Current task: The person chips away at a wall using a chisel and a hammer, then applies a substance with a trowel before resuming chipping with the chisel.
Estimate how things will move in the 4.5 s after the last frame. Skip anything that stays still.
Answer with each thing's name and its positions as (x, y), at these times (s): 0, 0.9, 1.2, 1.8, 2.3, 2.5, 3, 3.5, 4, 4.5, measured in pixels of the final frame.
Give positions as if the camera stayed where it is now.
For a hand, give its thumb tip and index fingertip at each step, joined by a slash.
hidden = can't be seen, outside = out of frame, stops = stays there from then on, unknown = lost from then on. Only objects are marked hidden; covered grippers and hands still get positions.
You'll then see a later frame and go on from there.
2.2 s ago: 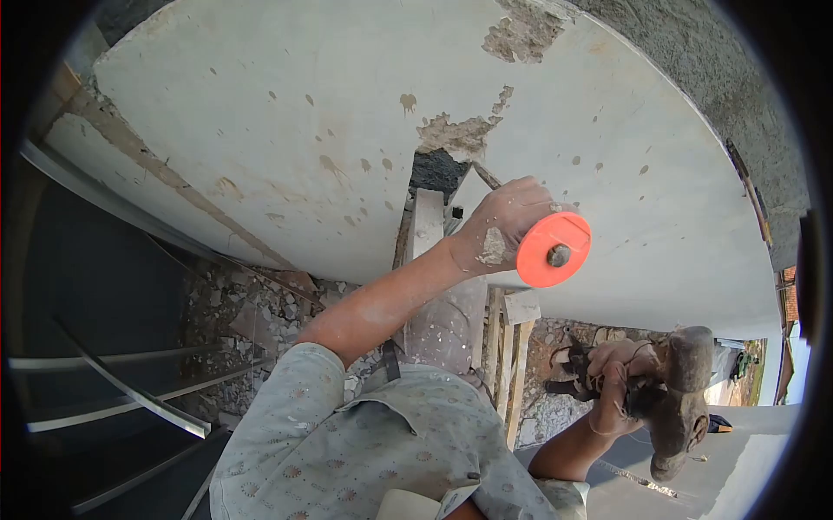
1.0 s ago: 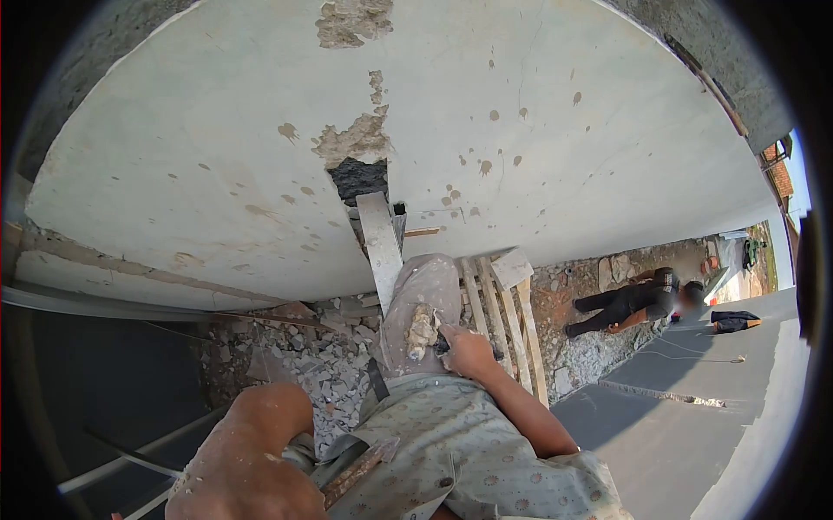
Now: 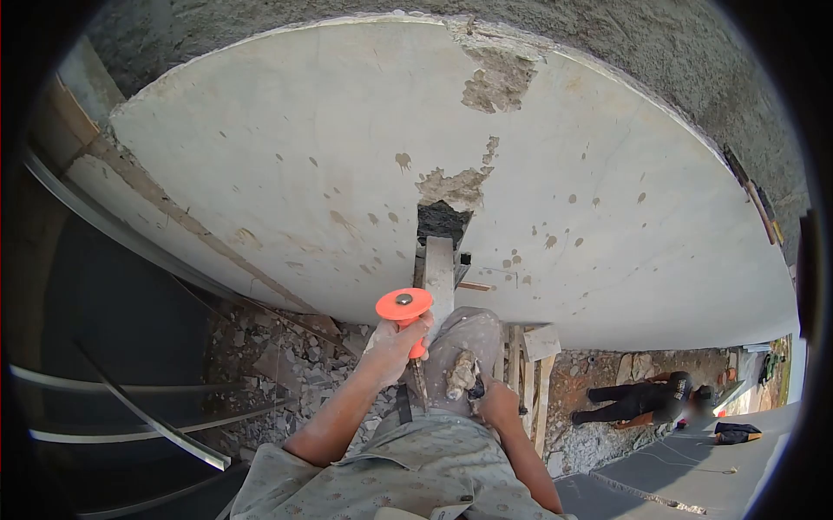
chisel with orange hand guard: (413, 338) (405, 350) (439, 347) (518, 291) (527, 281) (531, 283) (527, 278) (538, 266) (536, 254) (548, 254)
hammer with black-wrapped handle: (466, 380) (466, 379) (483, 378) (618, 458) (558, 403) (589, 450) (574, 435) (580, 384) (602, 388) (631, 417)
left hand: (430, 320)/(427, 318) (433, 359)/(428, 345) (475, 338)/(471, 319) (533, 313)/(556, 286) (546, 304)/(564, 279) (548, 311)/(566, 288) (546, 305)/(558, 278) (554, 291)/(566, 272) (559, 279)/(566, 265) (567, 277)/(575, 263)
right hand: (484, 397)/(484, 378) (480, 398)/(484, 382) (479, 401)/(485, 384) (574, 427)/(583, 426) (535, 393)/(547, 392) (545, 417)/(557, 416) (533, 398)/(541, 400) (542, 384)/(546, 380) (562, 392)/(580, 376) (588, 404)/(602, 397)

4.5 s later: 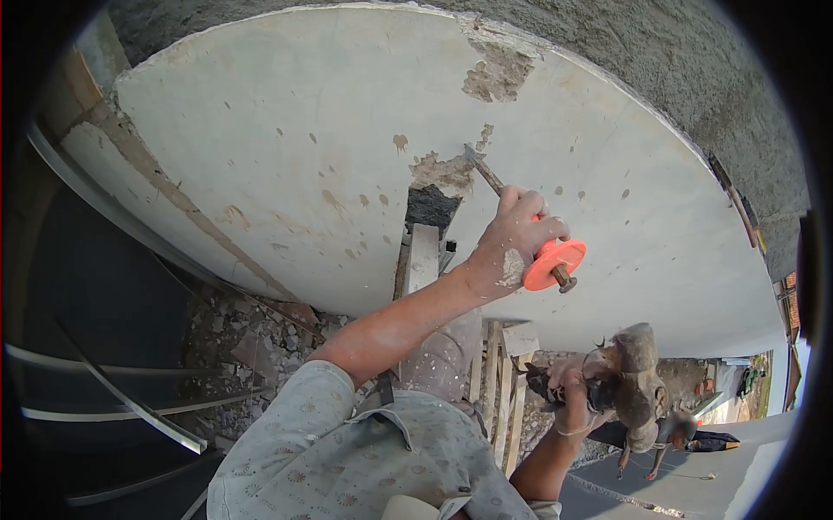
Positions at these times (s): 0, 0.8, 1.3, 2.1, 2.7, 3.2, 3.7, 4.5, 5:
chisel with orange hand guard: (535, 231) (499, 322) (483, 318) (476, 326) (470, 282) (483, 242) (487, 239) (478, 240) (475, 242)
hammer with black-wrapped handle: (617, 387) (544, 352) (554, 356) (531, 343) (553, 358) (609, 451) (604, 464) (592, 467) (584, 438)
left hand: (553, 255)/(561, 240) (506, 339)/(521, 321) (414, 237)/(429, 226) (407, 249)/(437, 249) (458, 228)/(477, 232) (467, 179)/(485, 187) (469, 178)/(486, 186) (466, 179)/(479, 188) (468, 185)/(481, 194)
right hand: (574, 374)/(588, 368) (506, 364)/(533, 340) (517, 379)/(534, 340) (509, 357)/(511, 331) (523, 362)/(544, 339) (581, 439)/(575, 415) (558, 422)/(562, 433) (546, 441)/(553, 425) (541, 392)/(539, 388)

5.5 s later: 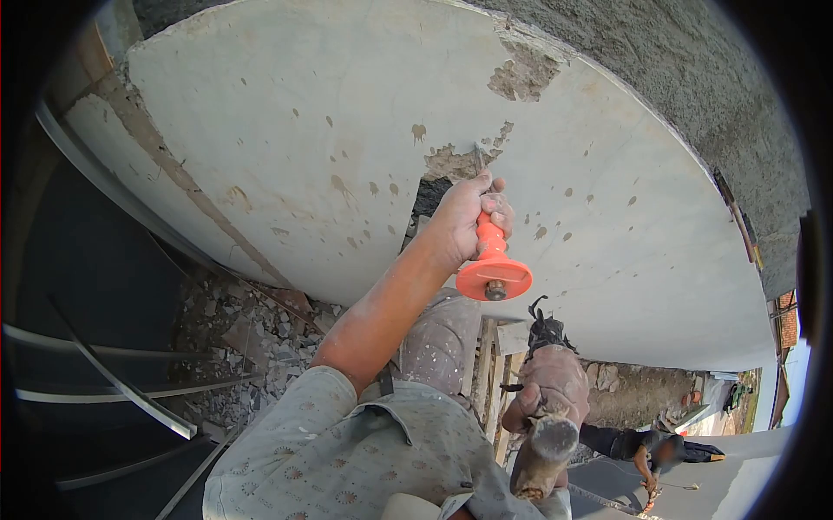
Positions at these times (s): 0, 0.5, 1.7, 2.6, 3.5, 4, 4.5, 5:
chisel with orange hand guard: (488, 231) (496, 229) (520, 222) (498, 237) (511, 221) (523, 215) (534, 212) (536, 213)
hammer with black-wrapped handle: (549, 435) (520, 371) (632, 444) (588, 361) (597, 395) (633, 384) (668, 390) (681, 416)
left hand: (489, 174)/(499, 185) (492, 176)/(501, 186) (499, 169)/(514, 177) (472, 179)/(487, 192) (493, 168)/(506, 178) (497, 167)/(511, 177) (503, 166)/(520, 176) (504, 166)/(522, 176)
right hand: (516, 382)/(533, 385) (502, 362)/(513, 355) (599, 426)/(600, 418) (554, 354)/(567, 342) (559, 381)/(569, 373) (593, 372)/(610, 356) (639, 378)/(639, 379) (660, 394)/(658, 392)

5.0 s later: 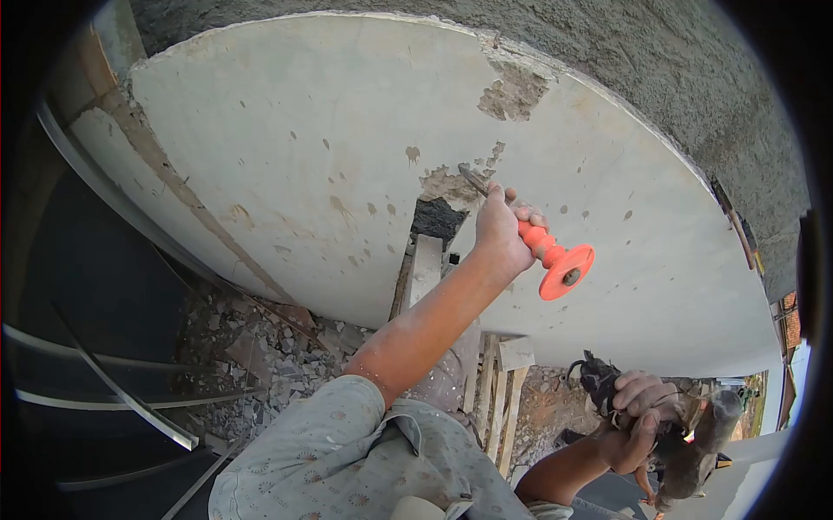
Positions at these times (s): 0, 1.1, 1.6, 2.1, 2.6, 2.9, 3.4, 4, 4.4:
chisel with orange hand guard: (527, 233) (465, 264) (470, 252) (480, 251) (493, 240) (498, 236) (504, 226) (504, 232) (494, 243)
hammer with black-wrapped handle: (670, 435) (550, 389) (514, 391) (540, 362) (572, 376) (559, 348) (568, 345) (595, 358) (622, 400)
left hand: (496, 187)/(513, 197) (455, 205)/(473, 216) (457, 195)/(473, 204) (462, 192)/(480, 201) (466, 188)/(484, 196) (466, 187)/(485, 193) (469, 185)/(490, 191) (466, 191)/(487, 198) (462, 190)/(482, 199)
right hand: (648, 413)/(648, 411) (514, 391)/(525, 377) (493, 380)/(496, 374) (506, 371)/(509, 366) (538, 373)/(546, 366) (523, 356)/(530, 346) (536, 357)/(545, 348) (556, 359)/(571, 343) (583, 392)/(592, 388)

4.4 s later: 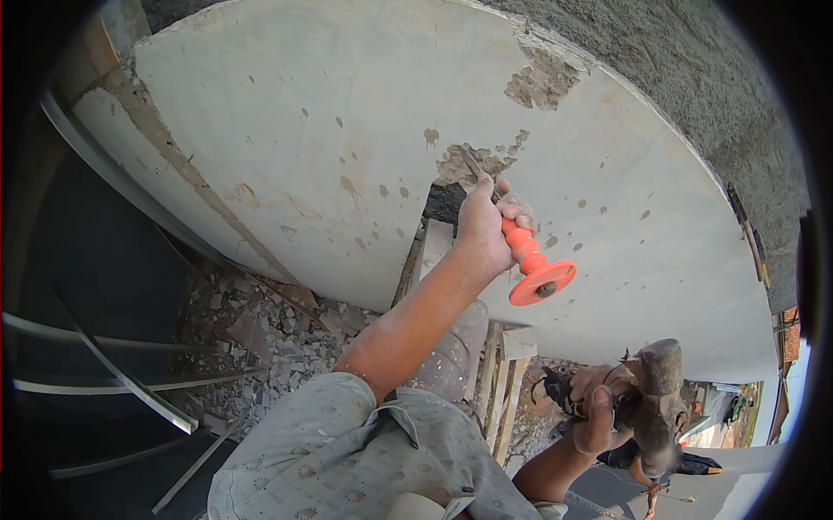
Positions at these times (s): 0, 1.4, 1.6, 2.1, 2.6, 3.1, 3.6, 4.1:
chisel with orange hand guard: (514, 234) (562, 228) (576, 223) (568, 209) (552, 249) (552, 250) (565, 239) (528, 275)
hammer with black-wrapped handle: (638, 406) (657, 481) (643, 349) (633, 329) (673, 438) (600, 381) (632, 402) (579, 376)
left hand: (484, 178)/(505, 188) (541, 177)/(554, 187) (545, 179)/(560, 187) (532, 166)/(549, 172) (532, 187)/(548, 203) (534, 188)/(550, 205) (542, 187)/(558, 202) (520, 205)/(528, 226)
right hand: (601, 395)/(609, 392) (647, 507)/(658, 485) (613, 361)/(627, 348) (604, 345)/(619, 332) (647, 423)/(664, 413) (573, 378)/(586, 368) (603, 385)/(610, 382) (554, 380)/(566, 365)

